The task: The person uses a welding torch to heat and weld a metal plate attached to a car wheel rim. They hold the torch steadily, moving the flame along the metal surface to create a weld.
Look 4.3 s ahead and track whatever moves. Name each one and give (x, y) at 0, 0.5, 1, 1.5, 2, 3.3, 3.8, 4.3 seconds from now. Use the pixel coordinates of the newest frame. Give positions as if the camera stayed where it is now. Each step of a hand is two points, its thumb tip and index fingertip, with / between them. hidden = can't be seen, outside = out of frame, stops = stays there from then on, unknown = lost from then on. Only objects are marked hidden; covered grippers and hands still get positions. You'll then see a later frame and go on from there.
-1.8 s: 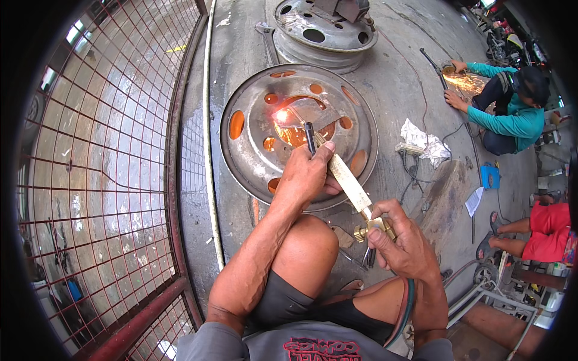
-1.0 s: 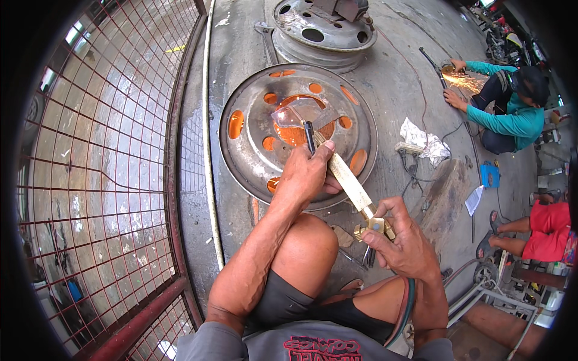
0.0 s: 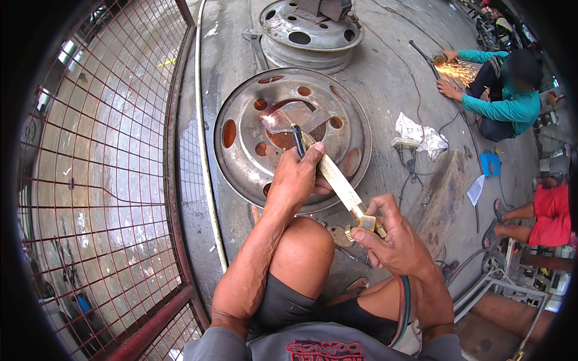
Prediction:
right hand: (355, 231)/(370, 215) (356, 232)/(370, 216) (356, 232)/(370, 216) (356, 232)/(369, 215) (358, 230)/(367, 215) (354, 243)/(371, 216) stops

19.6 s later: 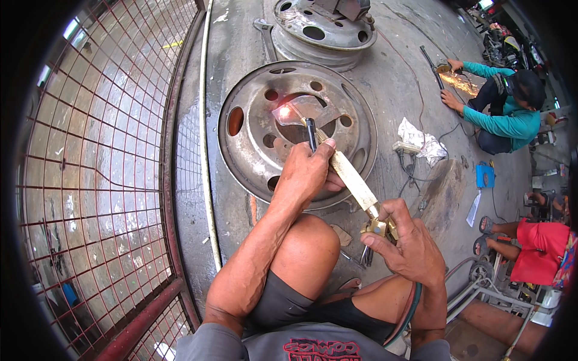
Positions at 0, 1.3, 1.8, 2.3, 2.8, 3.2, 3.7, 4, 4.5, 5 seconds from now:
brass gas torch: (344, 170) (345, 170) (344, 169) (343, 169) (344, 169) (345, 169) (349, 166) (357, 164) (352, 166) (412, 136)
black lighter: (312, 134) (312, 135) (312, 134) (311, 134) (312, 134) (312, 135) (313, 134) (319, 135) (317, 138) (336, 143)
left hand: (330, 139)/(336, 161) (332, 140)/(339, 162) (331, 139)/(337, 160) (330, 138)/(337, 160) (330, 140)/(336, 161) (332, 140)/(338, 162) (334, 137)/(341, 159) (342, 137)/(347, 159) (337, 142)/(340, 162) (359, 148)/(352, 156)
right hand: (364, 238)/(383, 217) (366, 238)/(382, 216) (369, 234)/(375, 212) (368, 232)/(375, 212) (368, 234)/(376, 213) (369, 236)/(376, 214) (372, 237)/(390, 212) (380, 232)/(399, 211) (378, 229)/(384, 216) (440, 217)/(432, 198)

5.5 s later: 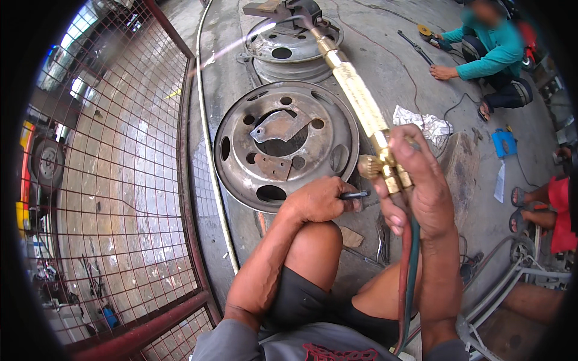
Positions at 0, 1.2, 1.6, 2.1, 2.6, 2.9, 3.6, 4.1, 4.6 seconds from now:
brass gas torch: (357, 95) (366, 105) (363, 98) (354, 89) (329, 117) (328, 106) (341, 129) (323, 132) (327, 132)
black lighter: (353, 195) (331, 172) (342, 207) (333, 203) (266, 195) (258, 218) hidden hidden hidden
left hand: (356, 206)/(353, 202) (335, 184)/(319, 192) (319, 210)/(327, 205) (317, 204)/(313, 201) (281, 204)/(264, 189) (297, 222)/(247, 212) (327, 139)/(340, 104) (309, 142)/(314, 106) (312, 147)/(315, 107)
right hand: (400, 139)/(390, 144) (389, 170)/(372, 151) (387, 174)/(378, 142) (354, 199)/(391, 149) (360, 203)/(366, 166) (366, 180)/(363, 162) (372, 206)/(380, 190) (362, 234)/(385, 186) (364, 222)/(375, 193)

